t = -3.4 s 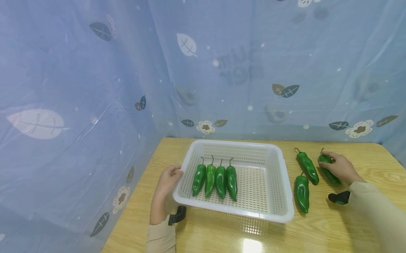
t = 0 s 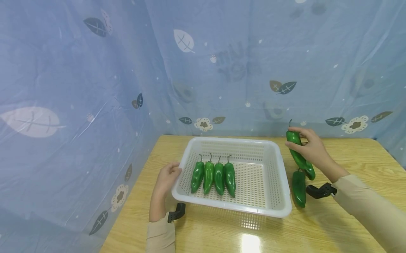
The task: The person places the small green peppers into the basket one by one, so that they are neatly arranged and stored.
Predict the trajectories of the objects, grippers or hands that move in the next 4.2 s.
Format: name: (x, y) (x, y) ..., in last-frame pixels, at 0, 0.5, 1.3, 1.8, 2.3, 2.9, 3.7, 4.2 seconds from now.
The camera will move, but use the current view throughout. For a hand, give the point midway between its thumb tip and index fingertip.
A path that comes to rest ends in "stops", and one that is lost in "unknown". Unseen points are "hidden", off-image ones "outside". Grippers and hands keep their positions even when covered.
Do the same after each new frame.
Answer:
green pepper: (296, 149) (283, 147) (261, 151) (251, 156) (243, 158) (240, 164) (240, 172) (240, 175)
right hand: (290, 135) (276, 135) (252, 140) (242, 145) (236, 147) (234, 152) (233, 163) (233, 165)

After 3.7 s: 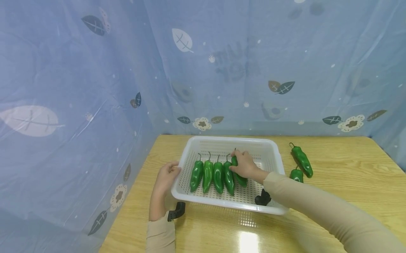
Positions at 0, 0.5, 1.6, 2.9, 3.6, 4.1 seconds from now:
right hand: (232, 162) (232, 164) (235, 166) (241, 149) (263, 129) (287, 131)

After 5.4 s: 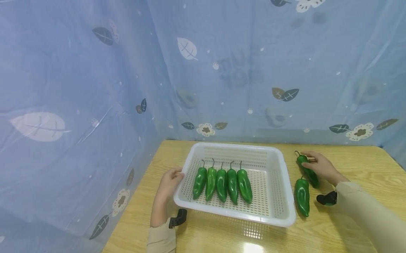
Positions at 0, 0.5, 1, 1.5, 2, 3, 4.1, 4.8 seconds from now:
green pepper: (308, 171) (309, 172) (310, 172) (313, 171) (311, 166) (300, 159) (277, 160) (255, 167)
right hand: (303, 158) (300, 160) (302, 160) (308, 158) (305, 153) (295, 145) (270, 145) (248, 154)

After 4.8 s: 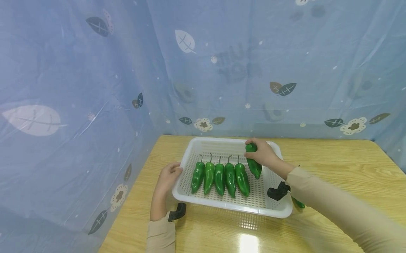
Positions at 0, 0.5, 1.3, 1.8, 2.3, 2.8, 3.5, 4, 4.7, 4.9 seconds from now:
green pepper: (253, 161) (251, 166) (252, 175) (253, 179) stops
right hand: (246, 149) (245, 154) (245, 166) (246, 170) (245, 172) (243, 171) (246, 164) (250, 154) (269, 141) (275, 140)

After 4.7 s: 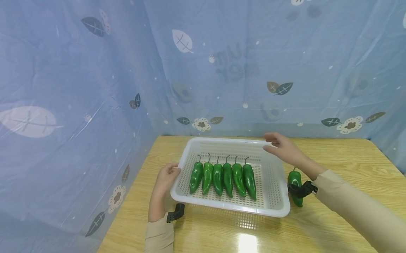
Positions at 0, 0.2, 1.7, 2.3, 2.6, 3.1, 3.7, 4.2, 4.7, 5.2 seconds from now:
green pepper: (295, 188) (295, 188) (296, 187) (295, 186) (296, 186) (301, 175) (297, 164) (284, 161) (268, 167) (262, 178)
right hand: (266, 141) (272, 139) (291, 175) (288, 177) (290, 175) (293, 164) (289, 152) (275, 149) (258, 157) (253, 167)

